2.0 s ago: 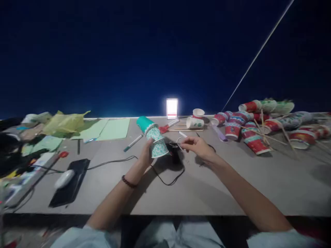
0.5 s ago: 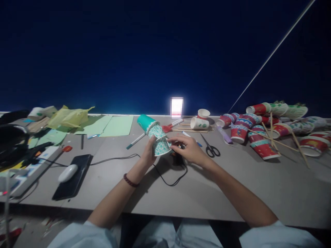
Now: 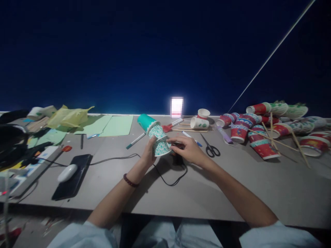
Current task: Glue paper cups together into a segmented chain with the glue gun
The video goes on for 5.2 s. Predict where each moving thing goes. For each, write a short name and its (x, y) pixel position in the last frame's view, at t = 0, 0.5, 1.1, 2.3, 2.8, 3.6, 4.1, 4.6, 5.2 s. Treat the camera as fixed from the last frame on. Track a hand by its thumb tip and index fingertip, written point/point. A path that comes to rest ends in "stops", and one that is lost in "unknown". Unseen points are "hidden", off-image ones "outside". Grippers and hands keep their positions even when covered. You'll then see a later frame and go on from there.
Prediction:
left hand: (156, 134)/(162, 134) (156, 134)/(163, 134) (156, 135)/(161, 134) (157, 137)/(161, 133) (157, 137)/(161, 134) (154, 134)/(160, 134) (162, 139)/(165, 136) stops
right hand: (171, 146)/(165, 142) (171, 147)/(164, 143) (171, 144)/(172, 146) (172, 144)/(172, 149) (171, 145)/(172, 149) (171, 147)/(170, 147) (171, 146)/(168, 146) (171, 148)/(167, 148) (171, 148)/(166, 149)

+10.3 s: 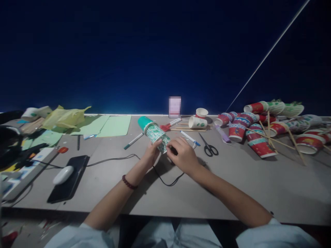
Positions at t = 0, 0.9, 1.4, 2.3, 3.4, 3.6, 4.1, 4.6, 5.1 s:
left hand: (162, 139)/(163, 137) (163, 142)/(163, 135) (166, 143)/(161, 132) stops
right hand: (170, 147)/(168, 150) (168, 146)/(168, 145) (172, 143)/(171, 146) (172, 143)/(173, 149) (172, 143)/(171, 144) (173, 141)/(172, 142) (174, 140)/(171, 141) (174, 140)/(174, 140) (175, 137)/(180, 138)

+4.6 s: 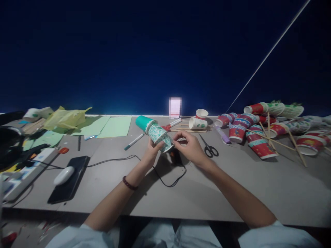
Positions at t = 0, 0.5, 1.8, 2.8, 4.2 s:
chain of green paper cups: (155, 132) (156, 133) (160, 134) stops
left hand: (163, 141)/(159, 133) (163, 141)/(161, 133) (160, 141)/(168, 136) (160, 143)/(169, 136) (162, 143)/(167, 138)
right hand: (174, 141)/(175, 141) (176, 138)/(181, 139) (190, 123)/(193, 135) (193, 130)/(194, 126) (191, 132)/(195, 132)

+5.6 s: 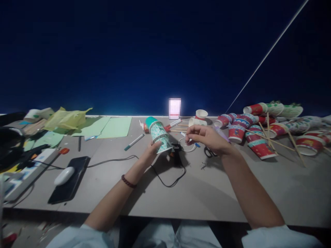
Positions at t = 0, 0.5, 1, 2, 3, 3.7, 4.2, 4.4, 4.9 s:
left hand: (162, 141)/(165, 137) (157, 137)/(156, 133) (154, 140)/(148, 132) (166, 147)/(169, 146) (144, 134)/(142, 131) (155, 136)/(151, 130) (161, 139)/(164, 134) (163, 140)/(162, 131) (163, 141)/(161, 134)
right hand: (187, 135)/(186, 135) (182, 138)/(183, 137) (181, 139)/(182, 138) (170, 146)/(167, 146) (172, 143)/(176, 144) (171, 141)/(173, 141) (170, 141)/(172, 141) stops

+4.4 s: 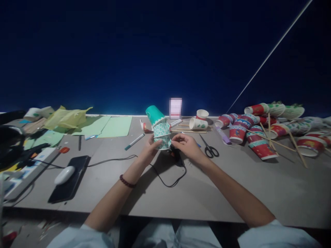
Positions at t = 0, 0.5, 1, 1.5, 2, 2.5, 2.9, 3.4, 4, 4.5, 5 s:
chain of green paper cups: (160, 127) (160, 127) (159, 128) (156, 131) (164, 128) (164, 129) (166, 129) (168, 129) stops
left hand: (163, 140)/(163, 131) (164, 140)/(161, 133) (163, 140)/(158, 132) (159, 136)/(163, 131) (154, 135)/(157, 129) (154, 135)/(158, 130) (155, 136)/(158, 131) (147, 131)/(155, 130) (147, 132)/(155, 130) (150, 133)/(156, 131) (151, 132)/(153, 129)
right hand: (171, 141)/(172, 142) (171, 142)/(173, 143) (171, 141)/(173, 138) (173, 143)/(176, 128) (186, 130)/(186, 120) (179, 134)/(180, 132) (180, 134)/(180, 131) (182, 132)/(183, 132) (182, 132)/(184, 132) (183, 131)/(184, 130) (185, 130)/(186, 130)

